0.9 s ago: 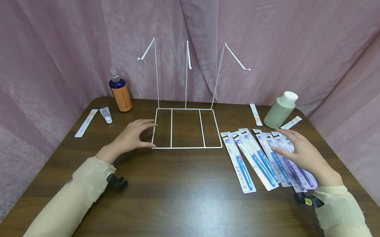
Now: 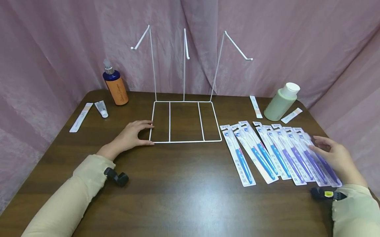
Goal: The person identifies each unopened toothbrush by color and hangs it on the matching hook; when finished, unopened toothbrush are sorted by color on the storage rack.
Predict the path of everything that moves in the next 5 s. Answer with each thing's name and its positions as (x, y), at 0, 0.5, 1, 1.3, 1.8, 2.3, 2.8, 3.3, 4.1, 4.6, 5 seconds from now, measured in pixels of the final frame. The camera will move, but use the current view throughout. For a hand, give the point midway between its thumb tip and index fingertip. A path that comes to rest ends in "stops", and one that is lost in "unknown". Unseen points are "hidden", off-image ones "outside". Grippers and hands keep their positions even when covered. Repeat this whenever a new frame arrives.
packaged purple toothbrush: (321, 160) (320, 158) (321, 158) (321, 157) (321, 155) (327, 149) (328, 127) (306, 102) (265, 89) (248, 93) (241, 89)
right hand: (307, 142) (312, 149) (312, 150) (313, 150) (314, 150) (322, 143) (324, 121) (309, 98) (267, 88) (251, 92) (243, 88)

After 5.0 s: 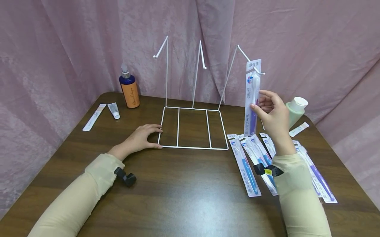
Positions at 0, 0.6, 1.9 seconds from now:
packaged purple toothbrush: (252, 99) (244, 89) (236, 77)
right hand: (253, 98) (244, 88) (236, 76)

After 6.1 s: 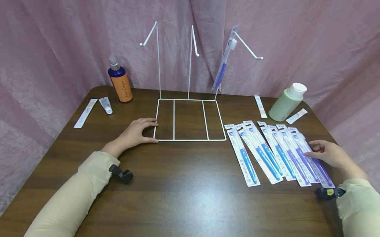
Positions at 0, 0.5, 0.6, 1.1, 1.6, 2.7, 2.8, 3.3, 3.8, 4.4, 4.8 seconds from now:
packaged purple toothbrush: (313, 158) (313, 157) (313, 157) (318, 158) (326, 150) (307, 111) (304, 107) (281, 94) (268, 90) (257, 94) (250, 88)
right hand: (304, 149) (307, 150) (307, 149) (312, 149) (321, 141) (309, 105) (305, 103) (284, 91) (271, 89) (260, 92) (252, 87)

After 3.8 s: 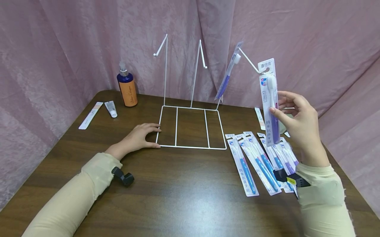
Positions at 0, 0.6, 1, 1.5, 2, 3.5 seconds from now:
packaged purple toothbrush: (270, 103) (259, 105) (252, 99) (245, 90) (239, 82) (230, 72)
right hand: (272, 101) (261, 104) (253, 98) (245, 89) (240, 81) (236, 76)

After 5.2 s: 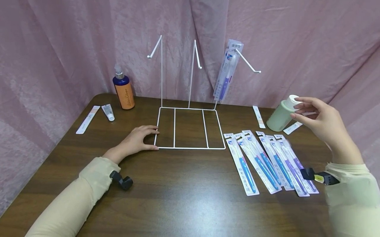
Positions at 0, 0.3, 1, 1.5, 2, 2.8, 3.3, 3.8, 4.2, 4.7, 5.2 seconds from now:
packaged purple toothbrush: (299, 165) (299, 165) (299, 165) (299, 165) (299, 165) (298, 164) (297, 162) (301, 160) (307, 154) (311, 140) (301, 120)
right hand: (291, 107) (296, 120) (298, 138) (292, 149) (289, 154) (291, 157) (291, 157) (295, 153) (302, 147) (306, 134) (298, 118)

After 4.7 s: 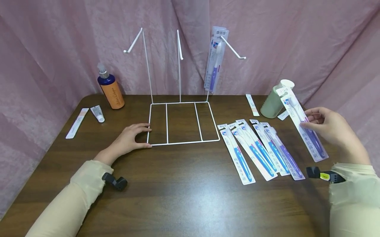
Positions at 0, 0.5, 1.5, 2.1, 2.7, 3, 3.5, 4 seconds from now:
packaged purple toothbrush: (303, 124) (290, 104) (254, 87) (245, 90) (236, 85) (231, 81) (224, 74) (220, 68)
right hand: (299, 119) (290, 103) (257, 90) (248, 93) (237, 88) (231, 83) (224, 76) (220, 71)

